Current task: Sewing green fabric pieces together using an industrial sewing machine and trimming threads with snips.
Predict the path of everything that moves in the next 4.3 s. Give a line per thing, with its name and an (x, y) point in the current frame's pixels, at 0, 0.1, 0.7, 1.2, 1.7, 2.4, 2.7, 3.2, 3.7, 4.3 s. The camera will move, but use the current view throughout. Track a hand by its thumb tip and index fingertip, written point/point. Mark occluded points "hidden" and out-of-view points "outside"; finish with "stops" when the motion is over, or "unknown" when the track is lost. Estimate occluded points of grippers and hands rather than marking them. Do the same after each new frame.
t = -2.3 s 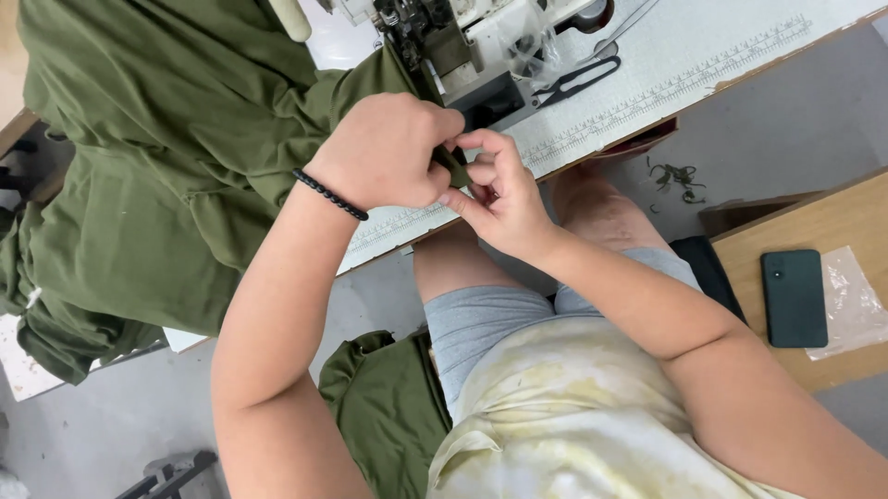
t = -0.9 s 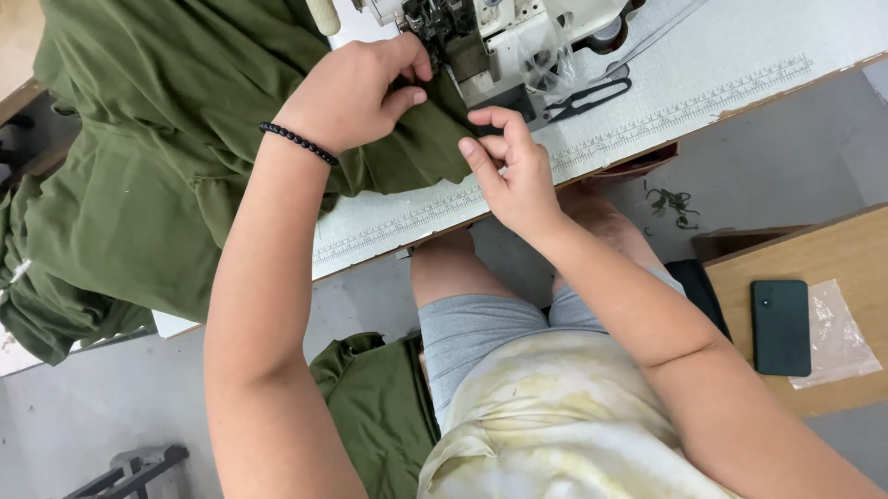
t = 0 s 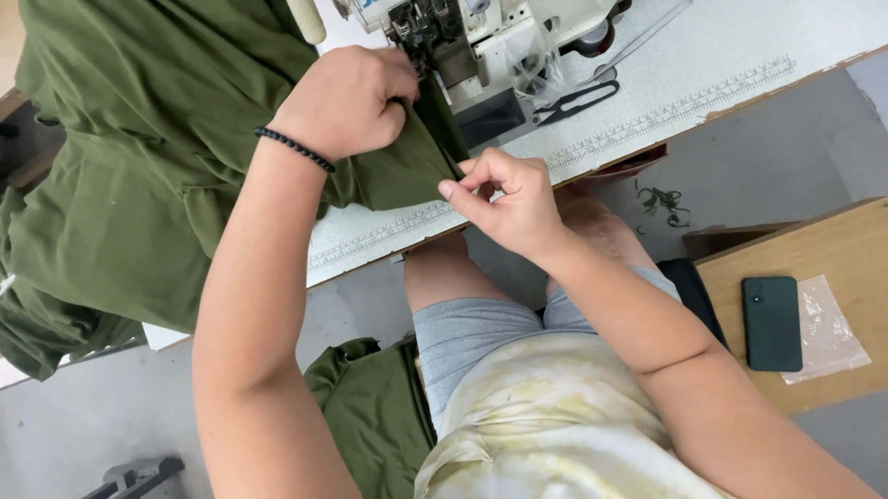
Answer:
olive green garment: (236, 111) (231, 107) (237, 107) (236, 128) (228, 144) (250, 139) (254, 153) (257, 150) (252, 164) (259, 160)
black thread snips: (576, 103) (576, 103) (576, 103) (576, 103) (576, 103) (576, 103) (576, 103) (576, 103) (576, 103) (590, 113)
left hand: (387, 108)/(400, 108) (381, 122)/(383, 124) (404, 125)/(405, 115) (408, 173)/(396, 168) (432, 169)/(441, 173) (451, 196)/(437, 190) (448, 175)/(450, 170) (438, 161)/(447, 160) (441, 128)/(437, 130) (383, 87)/(395, 47)
right hand: (447, 187)/(466, 194) (447, 181)/(469, 192) (447, 226)/(466, 184) (445, 168)/(456, 132) (430, 185)/(451, 118) (438, 166)/(457, 103) (493, 130)/(497, 110) (447, 109)/(468, 95) (449, 110)/(468, 106) (567, 127)/(575, 93)

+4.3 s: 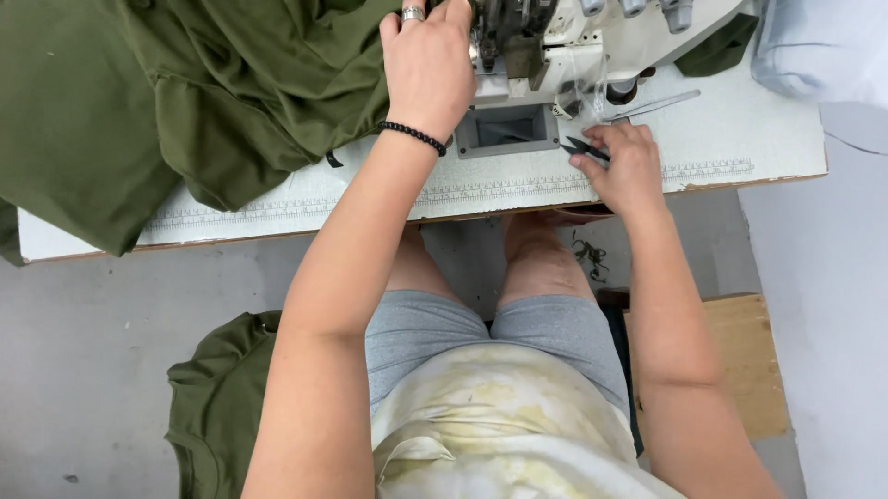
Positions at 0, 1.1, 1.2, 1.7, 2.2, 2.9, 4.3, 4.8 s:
olive green garment: (271, 76) (269, 74) (264, 75) (287, 72) (271, 79) (299, 86) (336, 128) (335, 125)
left hand: (431, 55)/(460, 21) (414, 82)/(422, 81) (406, 98)/(417, 92) (442, 145)/(450, 141) (408, 110)/(411, 94) (428, 134)/(424, 121) (427, 218)/(438, 205) (433, 218)/(429, 199)
right hand: (572, 159)/(587, 132) (480, 36)/(486, 36) (471, 32)/(480, 38) (489, 147)/(498, 137) (449, 147)/(455, 144) (513, 151)/(495, 154) (489, 201)/(477, 216) (500, 202)/(494, 197)

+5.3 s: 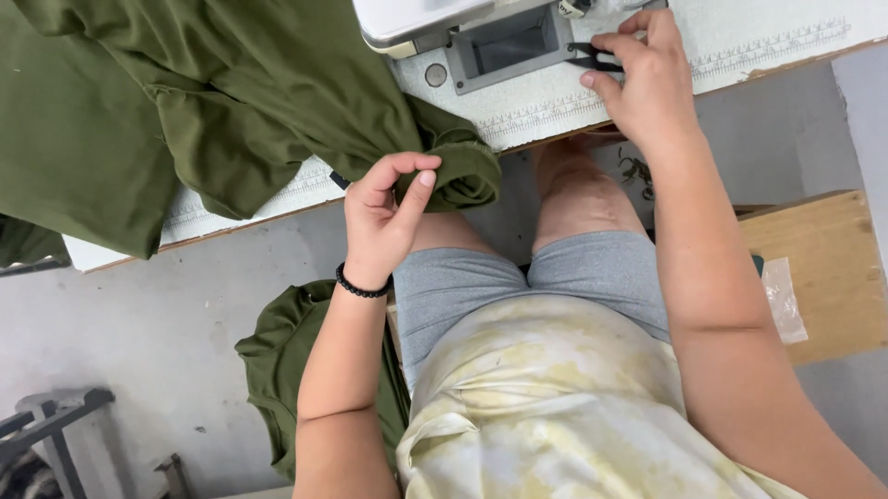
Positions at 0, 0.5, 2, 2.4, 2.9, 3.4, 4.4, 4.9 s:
black thread snips: (608, 58) (516, 151) (498, 202) (521, 223) (518, 225) (514, 212) (504, 179) (501, 187)
left hand: (428, 174)/(433, 165) (436, 175)/(434, 149) (452, 190)/(457, 185) (461, 195)/(460, 188) (455, 191)/(460, 186) (462, 194)/(462, 190) (449, 181)/(454, 171) (454, 183)/(457, 174)
right hand: (587, 76)/(597, 37) (482, 170)/(482, 162) (476, 199)/(470, 191) (490, 196)/(475, 194) (490, 196)/(475, 195) (484, 191)/(474, 190) (489, 180)/(477, 168) (484, 188)/(470, 177)

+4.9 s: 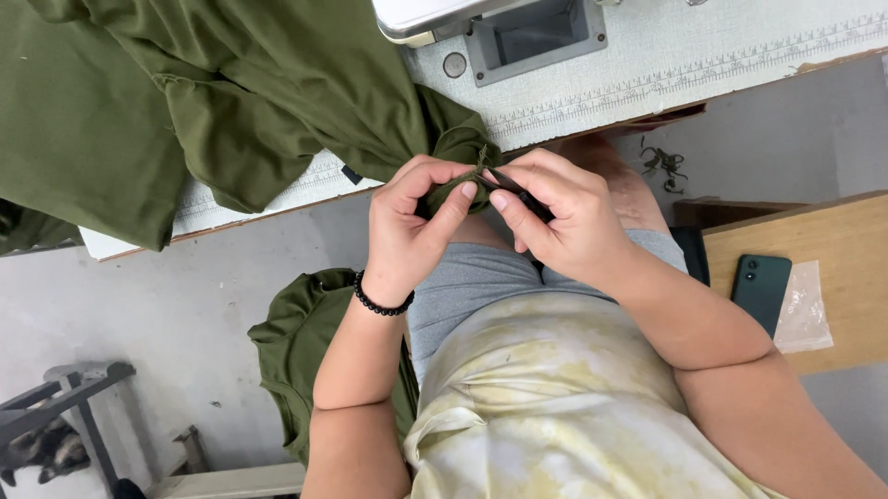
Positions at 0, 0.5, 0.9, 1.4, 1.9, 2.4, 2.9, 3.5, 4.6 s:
black thread snips: (520, 195) (524, 197) (526, 198) (529, 219) (531, 189) (549, 145) (546, 168) (528, 173) (543, 118)
left hand: (470, 184)/(473, 174) (471, 185)/(481, 177) (469, 182)/(482, 176) (484, 187)/(491, 178) (491, 188)/(483, 186) (468, 182)/(490, 173) (479, 185)/(484, 180) (480, 187)/(485, 182) (475, 195)/(464, 194)
right hand: (501, 191)/(487, 178) (501, 189)/(494, 196) (501, 192)/(493, 199) (505, 181)/(506, 205) (502, 180)/(502, 174) (511, 144)/(510, 152) (538, 173)/(528, 143) (517, 167)/(506, 167) (515, 151)/(510, 155)

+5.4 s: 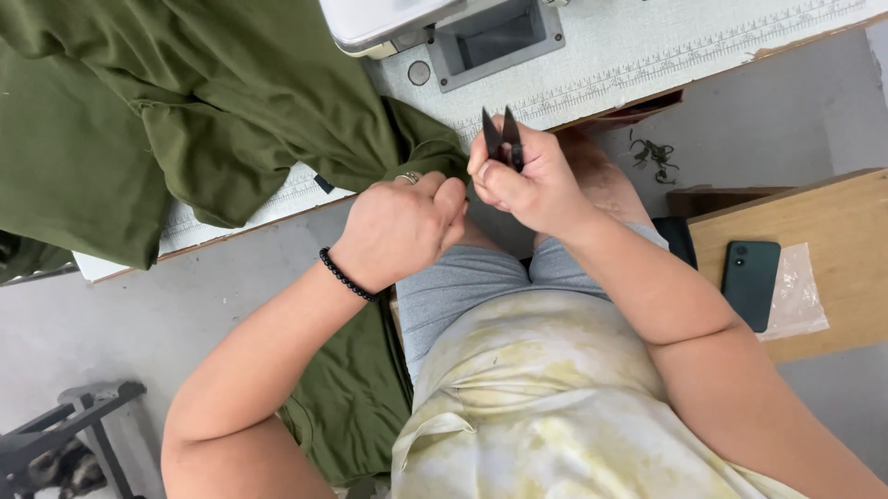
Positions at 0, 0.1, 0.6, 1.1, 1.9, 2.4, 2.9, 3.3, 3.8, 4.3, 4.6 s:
olive green garment: (277, 91) (279, 93) (278, 91) (279, 92) (273, 94) (272, 96) (263, 102) stops
black thread snips: (502, 143) (509, 140) (502, 135) (522, 123) (673, 33) (475, 172) (489, 166) (485, 176) (502, 161) (508, 139) (498, 210)
left hand: (464, 207)/(445, 202) (462, 206)/(444, 203) (453, 208)/(445, 195) (438, 212)/(414, 217) (355, 206)/(340, 210) (451, 218)/(414, 165) (393, 191)/(399, 193) (415, 197)/(422, 202) (439, 203)/(436, 192) (430, 199)/(436, 188) (430, 197)/(433, 185)
right hand: (478, 168)/(473, 169) (483, 165)/(477, 164) (481, 163)/(475, 165) (501, 154)/(493, 150) (634, 70)/(630, 65) (433, 199)/(433, 189) (446, 181)/(446, 184) (441, 189)/(443, 189) (452, 190)/(448, 169) (476, 148)/(460, 137) (482, 201)/(465, 210)

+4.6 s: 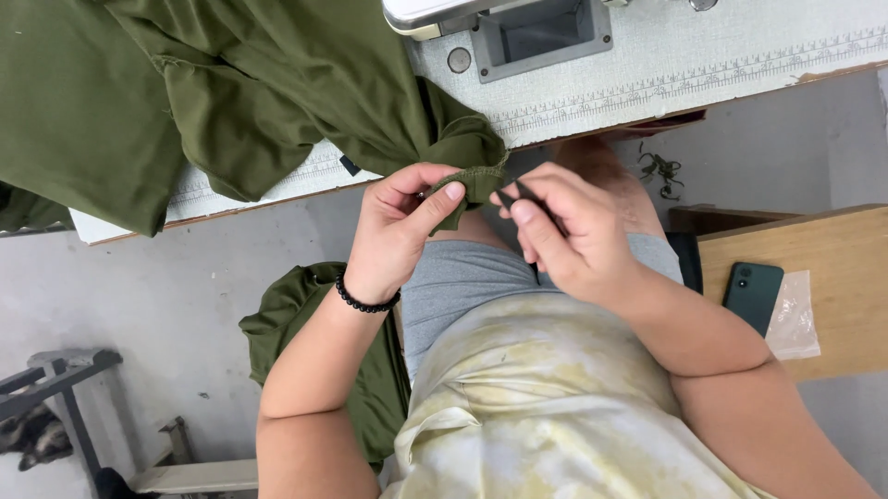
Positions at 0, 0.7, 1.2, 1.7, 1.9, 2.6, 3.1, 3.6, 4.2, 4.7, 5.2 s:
left hand: (461, 187)/(464, 176) (471, 192)/(472, 175) (472, 194)/(473, 178) (475, 193)/(481, 190) (479, 193)/(486, 191) (480, 191)/(486, 186) (483, 192)/(490, 183) stops
right hand: (519, 197)/(499, 204) (498, 199)/(486, 190) (499, 192)/(489, 182) (498, 192)/(493, 189) (502, 189)/(500, 189) (532, 196)/(520, 195) (521, 196)/(506, 189) (520, 195)/(507, 184) (519, 191)/(507, 182) stops

